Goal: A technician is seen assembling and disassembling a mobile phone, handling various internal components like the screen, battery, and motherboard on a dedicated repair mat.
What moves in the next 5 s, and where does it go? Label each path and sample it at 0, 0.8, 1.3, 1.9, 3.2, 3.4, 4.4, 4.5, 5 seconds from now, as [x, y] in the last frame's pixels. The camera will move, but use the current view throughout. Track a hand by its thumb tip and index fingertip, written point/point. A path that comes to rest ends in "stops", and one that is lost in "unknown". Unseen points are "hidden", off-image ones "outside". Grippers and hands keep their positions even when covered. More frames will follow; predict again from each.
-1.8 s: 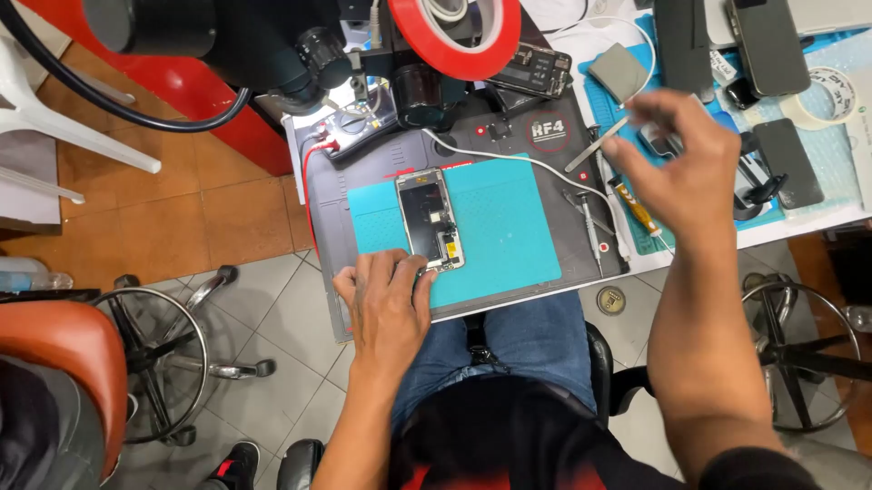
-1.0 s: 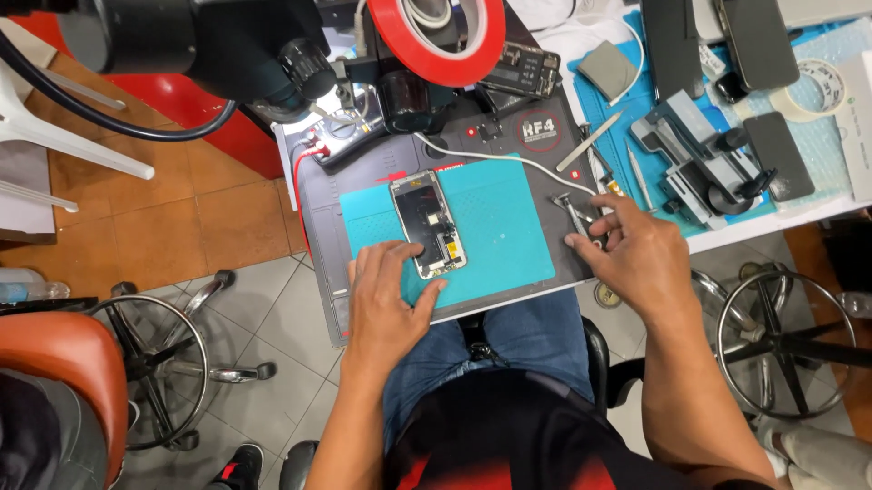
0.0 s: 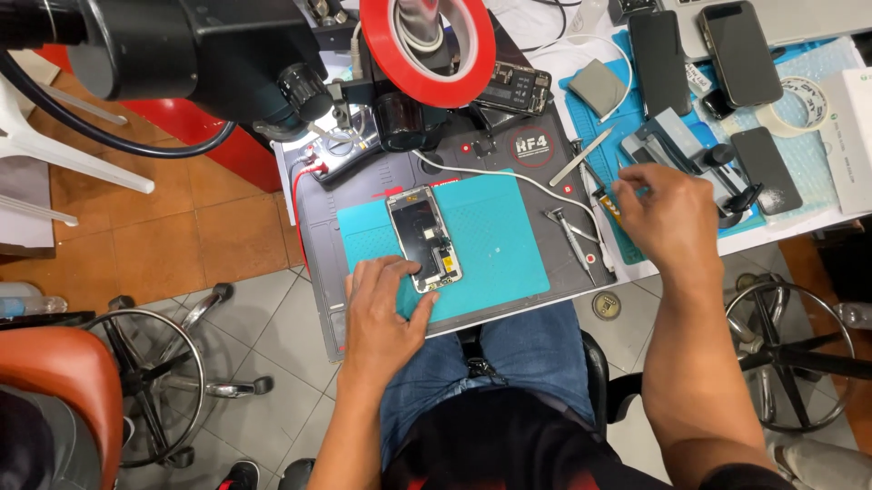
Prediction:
silver precision screwdriver: [572, 245] [563, 233] [563, 243] [452, 267] [446, 271] [446, 270] [437, 275] stops
left hand: [435, 292]/[418, 270] [416, 299]/[414, 272] [418, 298]/[414, 271] [419, 294]/[417, 274] [419, 292]/[416, 278] [419, 292]/[416, 280] [439, 296]/[419, 269] stops
right hand: [621, 186]/[621, 179] [570, 244]/[577, 232] [576, 255]/[574, 247] [465, 269]/[474, 234] [454, 274]/[456, 249] [454, 275]/[457, 249] [435, 291]/[435, 277] [446, 283]/[444, 277] [441, 279]/[443, 265]

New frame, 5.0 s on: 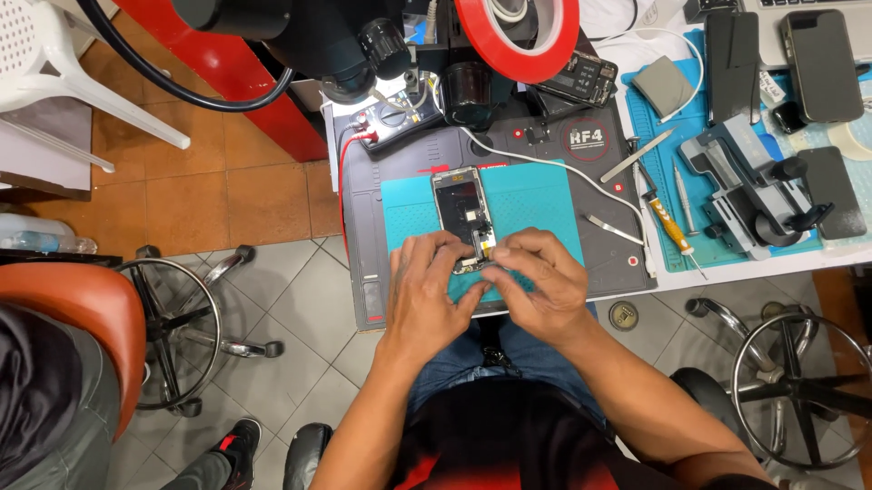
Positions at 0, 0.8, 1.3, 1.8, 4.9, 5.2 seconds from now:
silver precision screwdriver: [493, 260] [508, 259] [510, 261] [487, 258] hidden [592, 269]
left hand: [483, 287]/[472, 255] [479, 289]/[469, 254] [468, 269]/[464, 271] [438, 272]/[429, 278] [445, 272]/[438, 275] [447, 271]/[439, 279]
right hand: [489, 266]/[496, 251] [510, 262]/[527, 229] [512, 269]/[544, 233] [470, 269]/[481, 238] unknown

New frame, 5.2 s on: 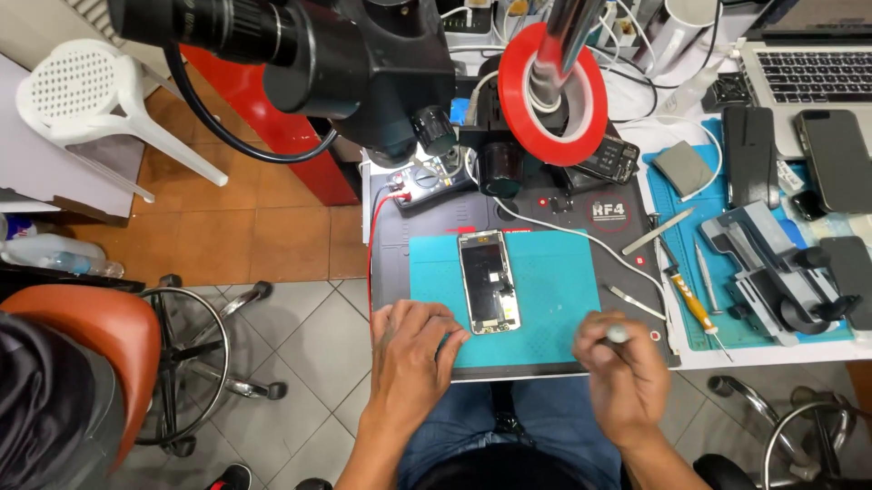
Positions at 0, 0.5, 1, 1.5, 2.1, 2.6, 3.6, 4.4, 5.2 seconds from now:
silver precision screwdriver: [613, 339] [524, 341] [506, 335] hidden hidden hidden [505, 319] [501, 322] hidden
right hand: [603, 350]/[597, 332] [530, 348]/[563, 316] [510, 341]/[517, 322] [492, 347]/[479, 334] [495, 343]/[495, 328] [493, 343]/[497, 329] [503, 326]/[515, 301] [496, 327]/[500, 310] [484, 330]/[476, 320]

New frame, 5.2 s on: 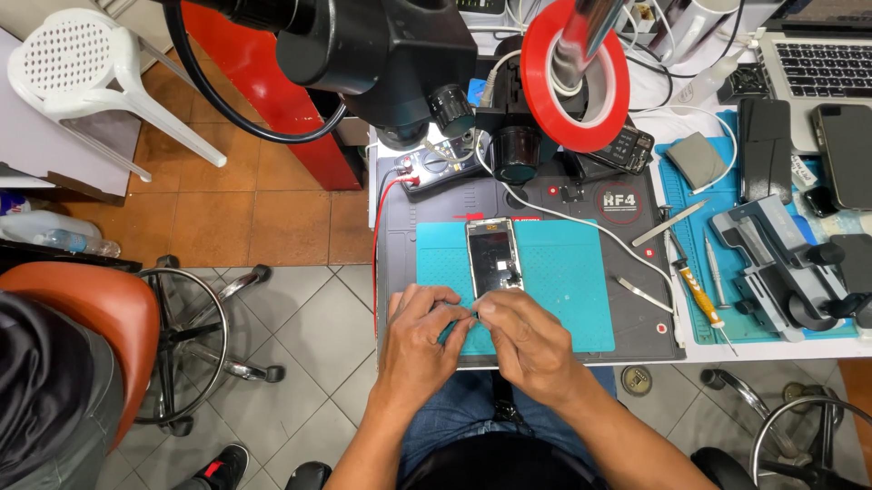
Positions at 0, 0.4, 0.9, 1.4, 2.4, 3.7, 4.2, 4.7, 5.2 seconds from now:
silver precision screwdriver: hidden hidden hidden [507, 314] [673, 256] [669, 258] [670, 259] [670, 258] [661, 271]
left hand: [472, 315]/[467, 315] [471, 314]/[469, 313] [471, 313]/[469, 313] [475, 312]/[473, 313] [450, 205]/[451, 221] [451, 215]/[457, 223] [434, 204]/[432, 213] [444, 211]/[455, 216] [315, 223]/[296, 235]
right hand: [491, 316]/[485, 306] [498, 313]/[496, 297] [496, 307]/[495, 288] [509, 311]/[518, 290] [650, 256]/[667, 232] [649, 255]/[658, 235] [649, 256]/[659, 235] [648, 259]/[660, 238] [637, 275]/[647, 250]

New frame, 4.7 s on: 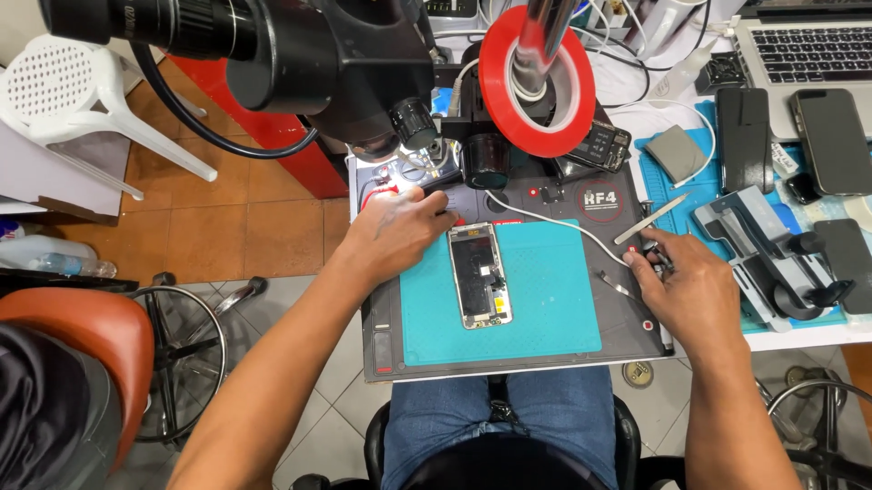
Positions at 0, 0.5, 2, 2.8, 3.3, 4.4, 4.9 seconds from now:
silver precision screwdriver: [655, 255] [647, 268] [537, 430] [609, 357] [584, 333] [566, 323] [536, 303]
white charging cable: [574, 226] [574, 226] [492, 296] [328, 189] [338, 188] stops
left hand: [427, 217]/[438, 222] [298, 236]/[279, 249] [469, 427]/[494, 395] [295, 222]/[234, 209] [470, 346]/[457, 307] [476, 330]/[478, 320] [478, 327]/[473, 322]
right hand: [633, 256]/[645, 234] [622, 272]/[632, 247] [511, 426]/[511, 373] [588, 357]/[596, 334] [595, 345]/[631, 320] [575, 330]/[592, 311] [529, 331]/[523, 316]

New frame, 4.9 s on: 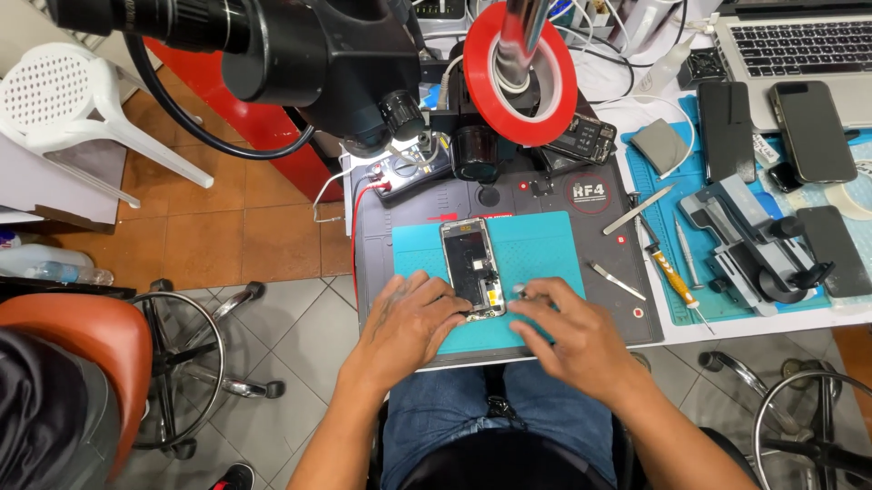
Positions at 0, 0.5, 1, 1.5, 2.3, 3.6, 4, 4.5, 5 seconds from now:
phone screen assembly: [473, 268] [473, 268] [473, 268] [473, 268] [473, 268] [470, 264] [474, 270] [526, 289] hidden
silver precision screwdriver: [523, 293] [503, 292] [500, 291] [529, 282] [575, 266] [589, 213] [649, 228] stops
small black earpiece flex cable: hidden [474, 309] [471, 292] [471, 287] [483, 281] [573, 229] stops
left hand: [467, 317]/[463, 314] [464, 308]/[459, 308] [447, 292]/[451, 293] [439, 289]/[445, 290] [465, 287]/[477, 287] [486, 307]/[453, 243] [457, 321]/[462, 261] [499, 336]/[479, 296] [484, 318]/[411, 244]
right hand: [518, 320]/[511, 306] [496, 319]/[493, 306] [499, 318]/[494, 310] [492, 315]/[494, 317] [565, 290]/[559, 281] [573, 235]/[574, 226] [555, 269]/[560, 254] [582, 278]/[578, 291] outside

